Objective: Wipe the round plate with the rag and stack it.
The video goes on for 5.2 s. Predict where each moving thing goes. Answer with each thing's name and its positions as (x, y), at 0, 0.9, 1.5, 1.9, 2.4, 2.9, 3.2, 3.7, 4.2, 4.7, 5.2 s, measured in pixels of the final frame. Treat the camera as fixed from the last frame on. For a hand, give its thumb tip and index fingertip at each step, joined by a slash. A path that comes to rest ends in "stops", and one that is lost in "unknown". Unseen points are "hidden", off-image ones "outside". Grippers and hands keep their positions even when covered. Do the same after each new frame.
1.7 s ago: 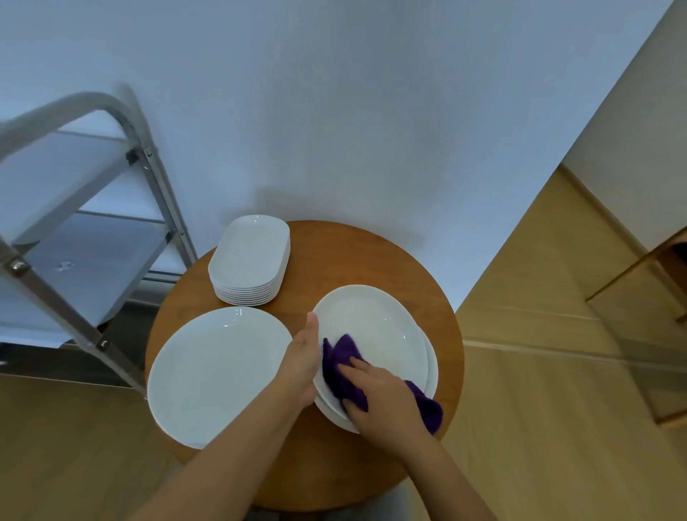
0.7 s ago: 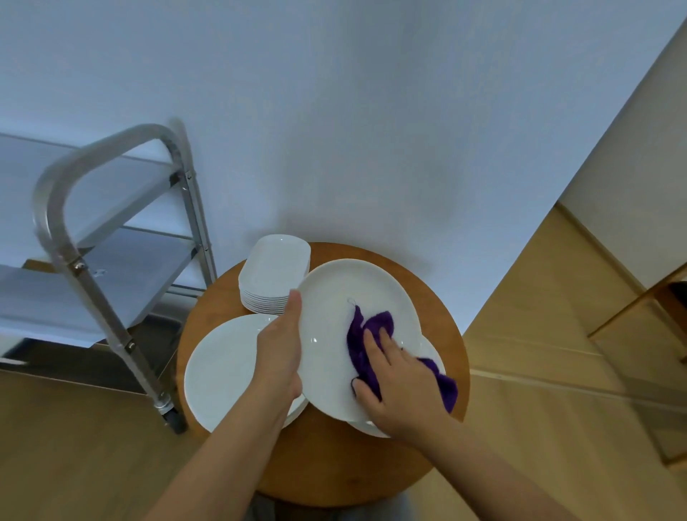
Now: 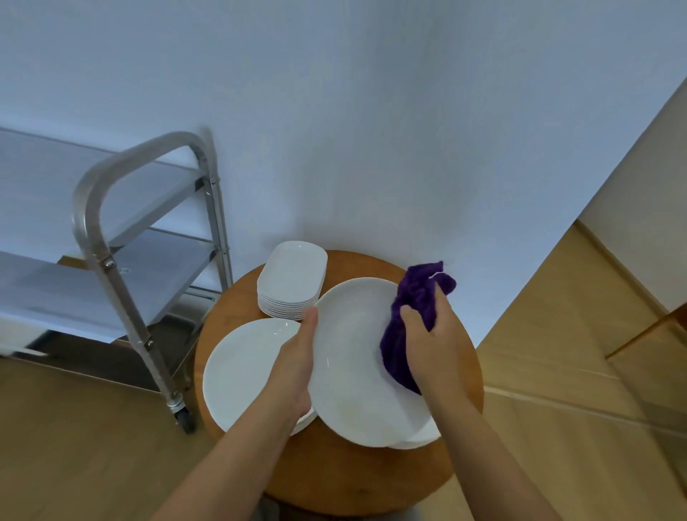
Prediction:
purple rag: (413, 320) (384, 345) (379, 357) (396, 350) (441, 384) (359, 284) (383, 280) (433, 279) (446, 249) (407, 315) (377, 281)
round white plate: (370, 362) (366, 338) (365, 330) (369, 313) (360, 313) (342, 343) (347, 339) (354, 273) (362, 275) (357, 276) (339, 288)
left hand: (317, 300)/(329, 312) (302, 276)/(319, 285) (304, 271)/(321, 288) (319, 263)/(337, 278) (323, 293)/(310, 282) (359, 318)/(341, 273) (350, 325)/(336, 274) (333, 257)/(302, 224) (306, 220)/(330, 226) (347, 255)/(335, 264) (333, 254)/(323, 262)
right hand: (402, 306)/(422, 279) (371, 370)/(366, 334) (327, 406)/(359, 321) (352, 356)/(369, 318) (413, 323)/(413, 327) (343, 328)/(342, 207) (367, 318)/(366, 204) (402, 281)/(442, 250) (422, 240)/(439, 207) (389, 294)/(415, 295) (351, 268)/(375, 223)

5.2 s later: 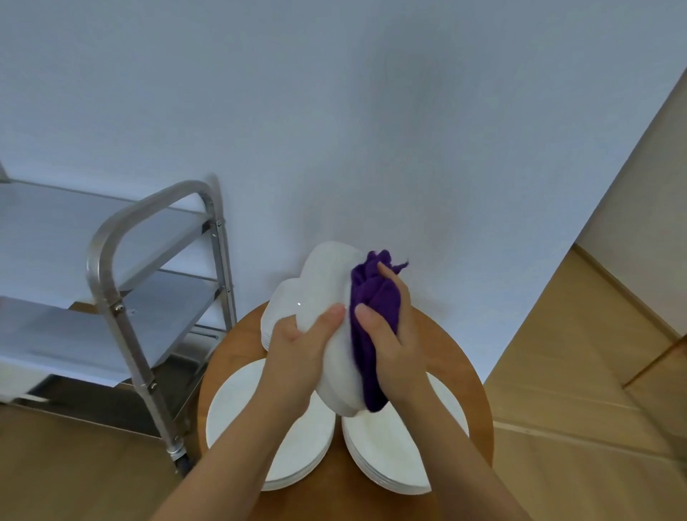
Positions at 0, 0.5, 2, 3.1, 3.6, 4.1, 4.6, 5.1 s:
purple rag: (374, 320) (412, 388) (364, 471) (429, 491) (462, 516) (431, 519) outside (487, 497)
round white plate: (338, 328) (322, 322) (265, 403) (261, 412) stops
round white plate: (406, 432) (406, 432) (406, 432) (406, 432) (413, 425) (408, 428) (408, 462) (350, 484)
left hand: (332, 296)/(322, 304) (312, 304)/(298, 301) (214, 426)/(218, 417) (364, 439)/(356, 460) (357, 418)/(356, 435) (353, 426)/(348, 440) (339, 431)/(339, 449) (291, 426)/(302, 422)
right hand: (349, 309)/(370, 265) (411, 346)/(422, 331) (369, 421)/(390, 404) (445, 447)/(453, 430) (479, 472)/(484, 456) (439, 466)/(467, 467) (450, 491)/(462, 458) (498, 449)/(513, 431)

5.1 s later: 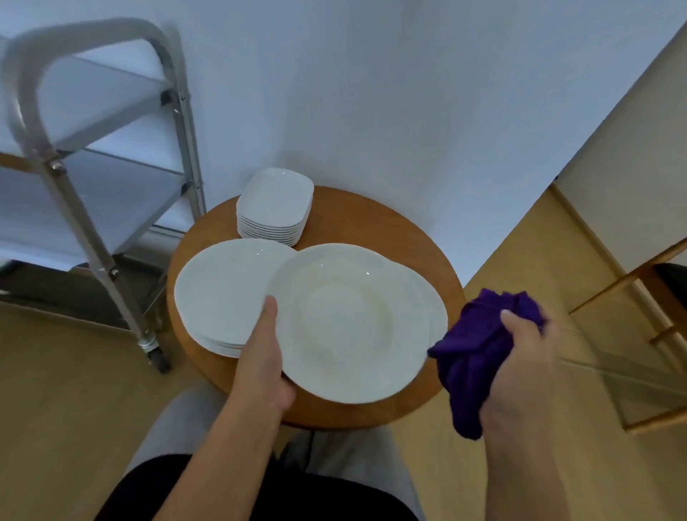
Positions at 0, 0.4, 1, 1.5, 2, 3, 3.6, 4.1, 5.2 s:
purple rag: (480, 352) (381, 319) (292, 349) (362, 346) (310, 351) (432, 331) (446, 291) (368, 253) (408, 314)
round white plate: (347, 322) (344, 341) (340, 343) (334, 354) (357, 389) (352, 311) (306, 320) (306, 316) (328, 277)
left hand: (274, 292)/(286, 290) (274, 312)/(290, 303) (261, 306)/(284, 305) (259, 295)/(275, 299) (285, 313)/(314, 312) (279, 281)/(263, 256) (282, 307)/(252, 294) (237, 286)/(256, 310) (226, 268)/(270, 264)
right hand: (498, 309)/(516, 292) (347, 311)/(395, 286) (288, 374)/(264, 348) (372, 373)/(361, 344) (319, 378)/(296, 327) (350, 358)/(383, 297) (450, 256)/(418, 261) (356, 267)/(365, 220) (407, 276)/(424, 257)

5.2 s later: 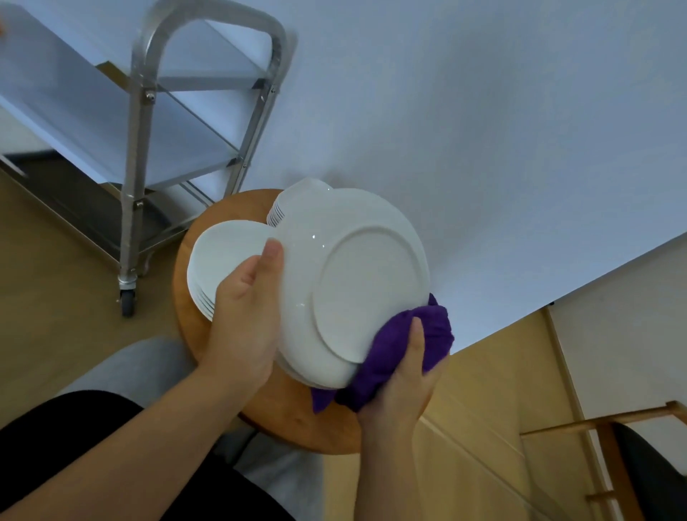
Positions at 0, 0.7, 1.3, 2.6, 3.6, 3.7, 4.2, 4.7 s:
purple rag: (395, 352) (379, 354) (352, 316) (351, 398) (351, 357) (349, 356) (384, 391) (397, 423)
round white plate: (346, 288) (361, 286) (328, 312) (352, 304) (261, 271) (260, 271) (260, 264) (260, 264)
round white plate: (364, 331) (364, 331) (364, 331) (364, 331) (364, 331) (364, 331) (364, 331) (372, 345)
left hand: (277, 239)/(309, 254) (363, 293)/(371, 293) (322, 284)/(327, 264) (285, 274)/(284, 283) (202, 266)/(191, 267) (208, 257)/(181, 249) (338, 344)/(313, 366) (324, 344)/(317, 363)
right hand: (412, 317)/(427, 311) (384, 321)/(400, 306) (331, 307)/(343, 268) (391, 349)/(402, 337) (378, 324)/(397, 329) (374, 323)/(396, 330) (414, 361)/(426, 363) (423, 392)/(435, 394)

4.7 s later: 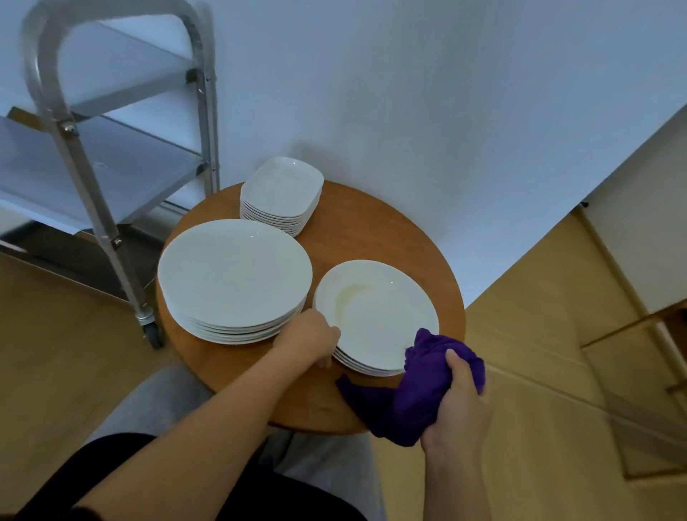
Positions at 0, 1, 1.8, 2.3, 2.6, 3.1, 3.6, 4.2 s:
purple rag: (421, 387) (397, 399) (390, 283) (342, 290) (299, 307) (356, 278) (319, 271) (294, 314)
round white plate: (377, 314) (390, 309) (311, 297) (331, 324) (311, 290) (305, 326) (296, 332) (312, 286)
left hand: (329, 326)/(326, 347) (337, 301)/(326, 332) (242, 233)/(258, 244) (259, 250)/(278, 259) (236, 231)/(252, 241) (257, 241)/(264, 254) (262, 229)/(273, 241) (266, 211)/(274, 223)
right hand: (441, 348)/(455, 346) (429, 356)/(443, 335) (366, 248)/(442, 215) (289, 252)/(332, 219) (242, 330)/(242, 274) (335, 304)/(338, 259) (299, 301)/(294, 259) (259, 367)/(283, 294)

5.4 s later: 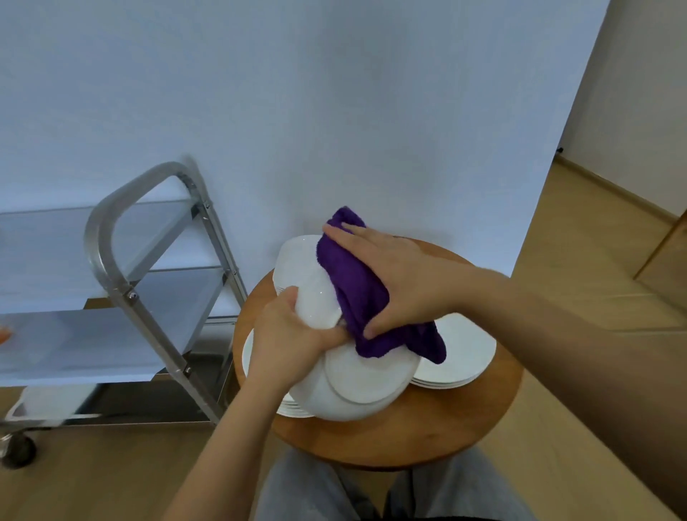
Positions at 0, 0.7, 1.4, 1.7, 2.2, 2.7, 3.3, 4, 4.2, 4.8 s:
purple rag: (365, 292) (403, 309) (407, 328) (425, 344) (355, 333) (387, 363) (412, 393) (402, 368) (398, 372) (439, 358)
round white plate: (349, 342) (341, 282) (354, 295) (363, 314) (320, 312) (335, 327) (359, 311) (308, 340) (306, 347) (305, 345)
left hand: (363, 323)/(319, 299) (334, 286)/(298, 289) (347, 297)/(334, 292) (363, 321)/(347, 297) (331, 305)/(334, 287) (349, 336)/(329, 336) (377, 373)/(349, 307) (259, 357)/(257, 354) (253, 364)/(244, 366) (373, 353)/(366, 357)
right hand: (356, 335)/(320, 225) (385, 282)/(410, 270) (398, 296)/(447, 298) (405, 256)/(440, 261) (332, 302)/(335, 248) (380, 285)/(382, 273) (403, 320)/(392, 310) (369, 327)/(391, 302) (366, 329)/(388, 304) (411, 319)/(432, 297)

